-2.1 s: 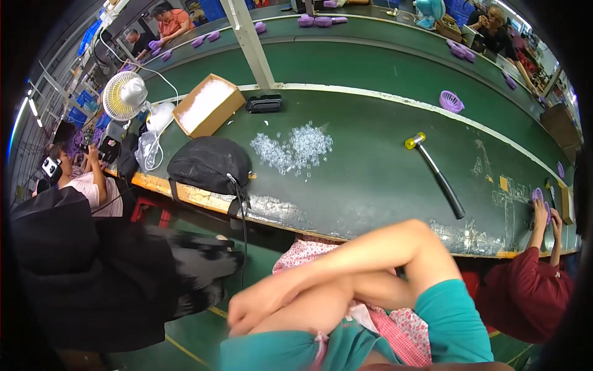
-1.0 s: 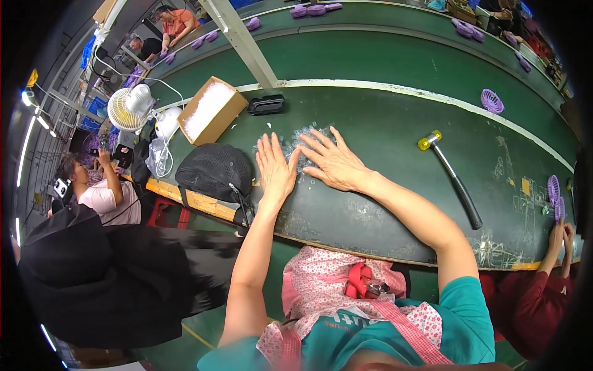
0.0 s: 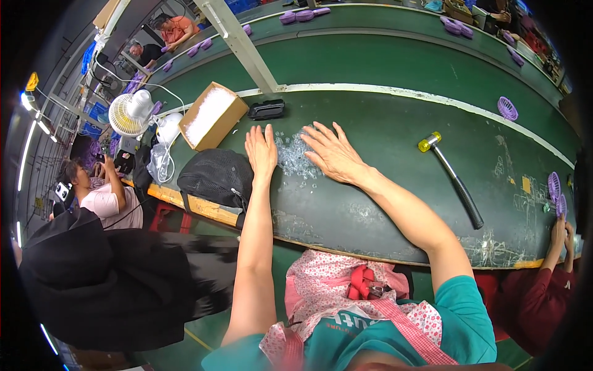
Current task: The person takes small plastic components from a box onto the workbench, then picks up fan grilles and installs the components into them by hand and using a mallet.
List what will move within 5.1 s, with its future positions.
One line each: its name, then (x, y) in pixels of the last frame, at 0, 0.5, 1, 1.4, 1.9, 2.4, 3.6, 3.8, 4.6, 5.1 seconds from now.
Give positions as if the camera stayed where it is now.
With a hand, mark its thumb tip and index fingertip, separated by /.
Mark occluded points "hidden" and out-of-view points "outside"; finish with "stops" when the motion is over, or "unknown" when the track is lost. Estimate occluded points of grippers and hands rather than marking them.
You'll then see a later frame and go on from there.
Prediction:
pile of small clear plastic components: (296, 155) (308, 151) (303, 151) (295, 152) stops
left hand: (267, 129)/(254, 128) (281, 124)/(280, 119) (243, 126)/(263, 117) (240, 129)/(259, 120) (263, 167)/(260, 157) (287, 158)/(286, 153) (335, 152)/(318, 122) (338, 148)/(326, 118) (257, 101)/(255, 92) (237, 105)/(216, 96)
right hand: (308, 156)/(304, 136) (290, 212)/(283, 198) (283, 224)/(276, 213) (312, 151)/(306, 145) (321, 140)/(315, 133) (331, 128)/(327, 121) (343, 118)/(338, 107) (343, 118)/(338, 108) (341, 120)/(337, 110) (345, 124)/(341, 115)

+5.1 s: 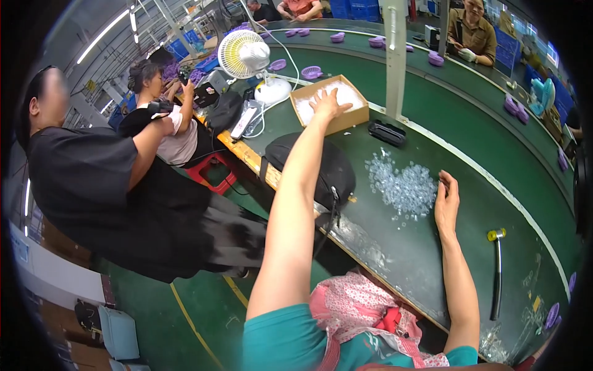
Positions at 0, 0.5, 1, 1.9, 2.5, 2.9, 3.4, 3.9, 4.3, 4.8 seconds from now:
left hand: (352, 108)/(335, 88) (355, 111)/(343, 92) (350, 104)/(345, 93) (347, 97)/(341, 92) (373, 91)/(367, 87) (438, 169)/(434, 161) (431, 183)/(432, 173) (430, 188)/(429, 167) (422, 177)/(416, 155) (402, 143)/(400, 141)

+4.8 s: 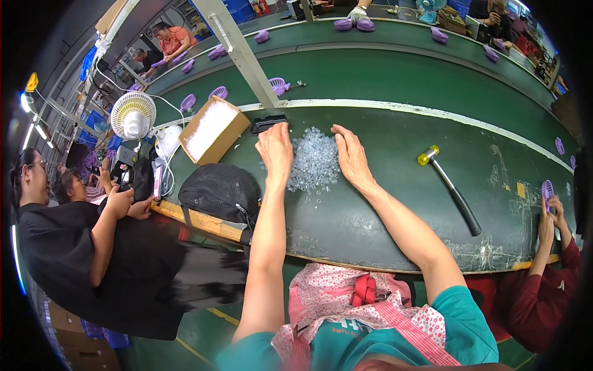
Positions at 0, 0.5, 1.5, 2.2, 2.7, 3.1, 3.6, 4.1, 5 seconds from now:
left hand: (286, 127)/(284, 125) (274, 126)/(272, 120) (240, 135)/(238, 140) (240, 137)/(240, 132) (249, 127)/(249, 129) (291, 148)/(292, 144) (223, 141)/(219, 136) (222, 135)/(221, 132) (239, 106)/(233, 101)

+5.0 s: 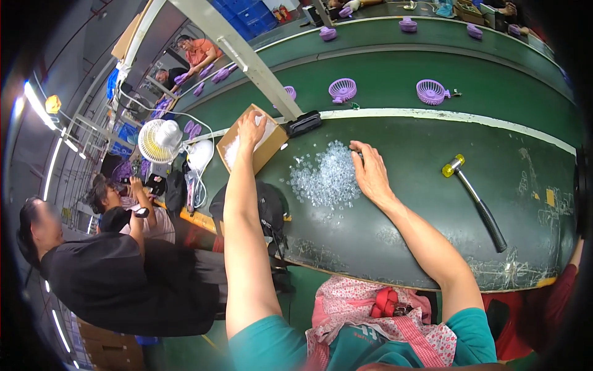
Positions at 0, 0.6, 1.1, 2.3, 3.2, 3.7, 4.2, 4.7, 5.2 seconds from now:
left hand: (264, 119)/(258, 114) (255, 130)/(250, 128) (264, 123)/(265, 117) (230, 132)/(230, 132) (235, 127)/(235, 132) (211, 137)/(208, 140) (237, 126)/(235, 130) (241, 118)/(237, 120) (261, 114)/(258, 115)
right hand: (354, 155)/(354, 144) (353, 156)/(353, 144) (348, 159)/(350, 148) (343, 158)/(342, 150) (355, 158)/(354, 147) (342, 162)/(340, 149) (349, 160)/(347, 149) unknown

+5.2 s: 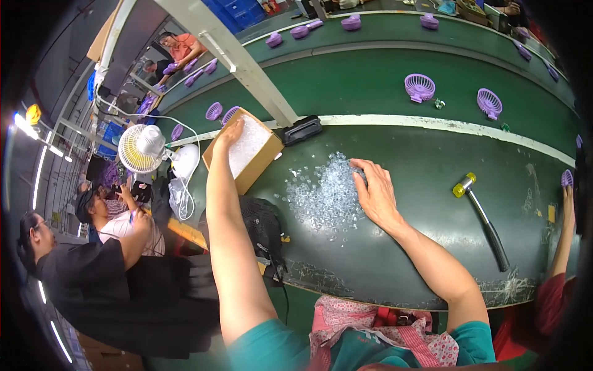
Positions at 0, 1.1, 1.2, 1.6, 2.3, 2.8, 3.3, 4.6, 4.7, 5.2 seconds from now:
purple fan grille: (419, 87) (419, 87) (419, 87) (419, 87) (484, 98) (484, 104) (454, 236) (478, 265) (487, 274) (465, 263)
left hand: (242, 119)/(238, 120) (234, 128)/(227, 126) (236, 126)/(229, 123) (255, 121)/(248, 125) (321, 183)/(314, 177) (338, 198)/(326, 172) (420, 211)/(432, 200) (422, 220)/(424, 217) (427, 223)/(425, 219) (425, 239)/(430, 222)
right hand: (357, 176)/(355, 162) (349, 175)/(347, 161) (351, 173)/(351, 158) (355, 171)/(357, 155) (457, 107)/(463, 88) (458, 117)/(457, 102) (427, 223)/(435, 189) (438, 224)/(432, 216) (437, 231)/(438, 221) (440, 205)/(445, 201)

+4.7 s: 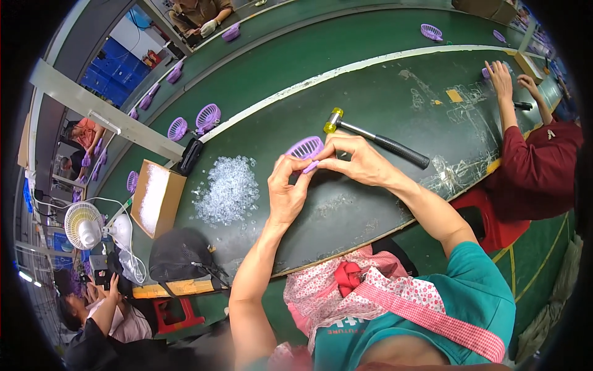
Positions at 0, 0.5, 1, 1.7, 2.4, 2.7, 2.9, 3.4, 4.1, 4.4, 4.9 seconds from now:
yellow-headed mallet with black grip: (375, 138) (375, 138) (375, 138) (373, 124) (386, 137) stops
purple fan grille: (305, 152) (323, 171) (322, 170) (317, 173) (317, 180) (317, 177) (316, 180) (310, 179) (321, 187) (349, 170) (312, 187)
left hand: (313, 168)/(307, 165) (327, 185)/(320, 167) (330, 188)/(320, 167) (331, 190)/(321, 168) (249, 163)/(250, 160) (246, 161)/(246, 158) (246, 161)/(243, 157) (284, 156)/(286, 146) (291, 163)/(295, 157) (308, 166)/(308, 160) (300, 158)/(304, 155)
right hand: (320, 169)/(317, 160) (327, 150)/(330, 145) (333, 147)/(331, 145) (366, 128)/(358, 107) (326, 153)/(320, 147) (314, 156)/(314, 150) (310, 159)/(310, 154) (314, 153)/(311, 146) (306, 159)/(303, 159) (337, 166)/(322, 171) (315, 159)/(312, 151)

